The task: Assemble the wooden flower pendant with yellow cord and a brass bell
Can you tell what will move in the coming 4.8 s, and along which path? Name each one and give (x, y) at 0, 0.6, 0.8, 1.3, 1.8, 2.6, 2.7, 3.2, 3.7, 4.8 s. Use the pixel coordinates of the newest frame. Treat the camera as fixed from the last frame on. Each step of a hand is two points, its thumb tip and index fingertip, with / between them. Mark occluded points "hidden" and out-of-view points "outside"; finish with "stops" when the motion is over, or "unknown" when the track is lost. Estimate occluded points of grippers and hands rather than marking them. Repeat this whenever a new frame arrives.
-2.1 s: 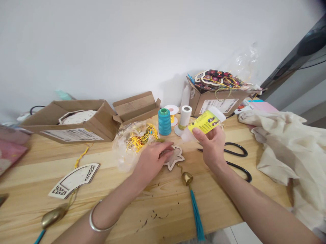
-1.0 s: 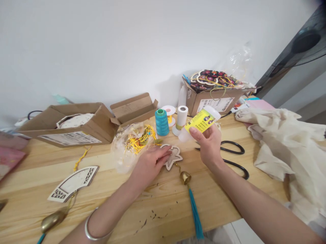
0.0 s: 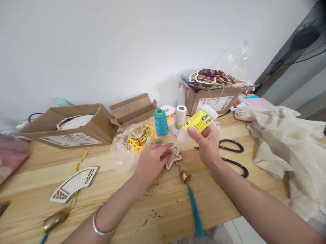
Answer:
left hand: (170, 154)/(173, 146) (173, 154)/(173, 153) (171, 154)/(172, 153) (170, 155)/(172, 155) (170, 155)/(172, 156) (171, 156)/(175, 155) (171, 156)/(175, 154) (170, 154)/(173, 150) (173, 154)/(174, 152) (170, 154)/(171, 154)

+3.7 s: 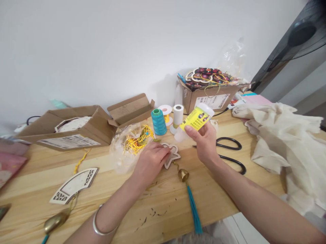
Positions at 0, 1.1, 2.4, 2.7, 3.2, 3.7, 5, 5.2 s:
translucent glue bottle with yellow label: (195, 121) (195, 121) (195, 121) (195, 120) (199, 118) (200, 123) (193, 131) (185, 135)
left hand: (171, 153)/(172, 151) (168, 153)/(170, 153) (167, 155)/(170, 157) (168, 154)/(170, 153) (152, 152)/(151, 150) (134, 147)/(129, 166) (128, 149)/(130, 162) (126, 148)/(130, 167)
right hand: (186, 126)/(191, 122) (186, 126)/(191, 122) (186, 125)/(191, 122) (188, 124)/(191, 121) (195, 118)/(193, 117) (202, 112)/(189, 121) (194, 139)/(194, 131) (189, 133)/(185, 131)

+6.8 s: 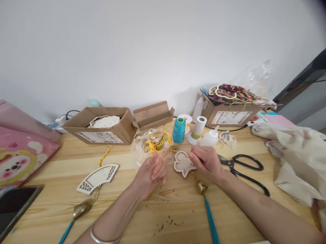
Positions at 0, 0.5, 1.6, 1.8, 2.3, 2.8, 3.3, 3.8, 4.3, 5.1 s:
left hand: (160, 153)/(156, 174) (179, 168)/(178, 178) (179, 159)/(179, 160) (178, 159)/(178, 161) (181, 166)/(182, 152) (183, 173)/(184, 154) (184, 173)/(184, 155) (188, 172)/(191, 161) (187, 170)/(190, 158) (183, 162)/(186, 158)
right hand: (190, 153)/(200, 164) (197, 146)/(196, 150) (193, 155)/(189, 156) (191, 158)/(186, 159) (191, 160)/(185, 160) (191, 162)/(187, 162) (190, 160)/(188, 161) (205, 148)/(203, 148) (209, 147)/(206, 148) (218, 140)/(217, 138)

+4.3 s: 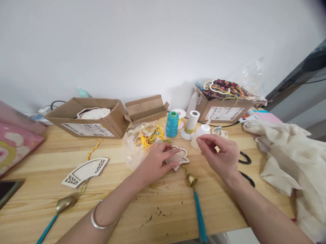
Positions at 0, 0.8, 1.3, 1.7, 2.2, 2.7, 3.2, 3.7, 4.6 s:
translucent glue bottle with yellow label: (201, 134) (201, 134) (201, 134) (201, 135) (201, 134) (203, 143) (199, 140) (219, 127) (198, 140)
left hand: (178, 164)/(182, 152) (174, 156)/(177, 152) (181, 156)/(183, 155) (179, 157)/(183, 153) (178, 152)/(180, 154) (162, 139)/(162, 143) (161, 141)/(162, 143) (164, 142)/(165, 144) (171, 155)/(173, 156)
right hand: (199, 140)/(197, 141) (209, 133)/(208, 131) (195, 139)/(203, 126) (195, 140)/(199, 131) (193, 139)/(199, 133) (208, 140)/(197, 126) (203, 144)/(200, 132) (232, 117)/(207, 123) (187, 148)/(191, 143)

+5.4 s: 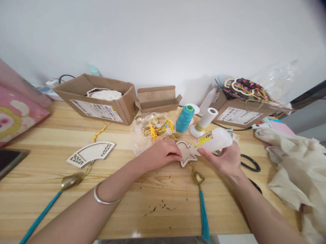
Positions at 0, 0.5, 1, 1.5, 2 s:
translucent glue bottle with yellow label: (212, 141) (229, 131) (233, 131) stops
left hand: (183, 159)/(184, 160) (186, 151)/(187, 153) (190, 150)/(191, 151) (187, 152)/(192, 154) (188, 154)/(193, 154)
right hand: (197, 148)/(203, 143) (221, 132)/(222, 127) (227, 130)/(224, 126) stops

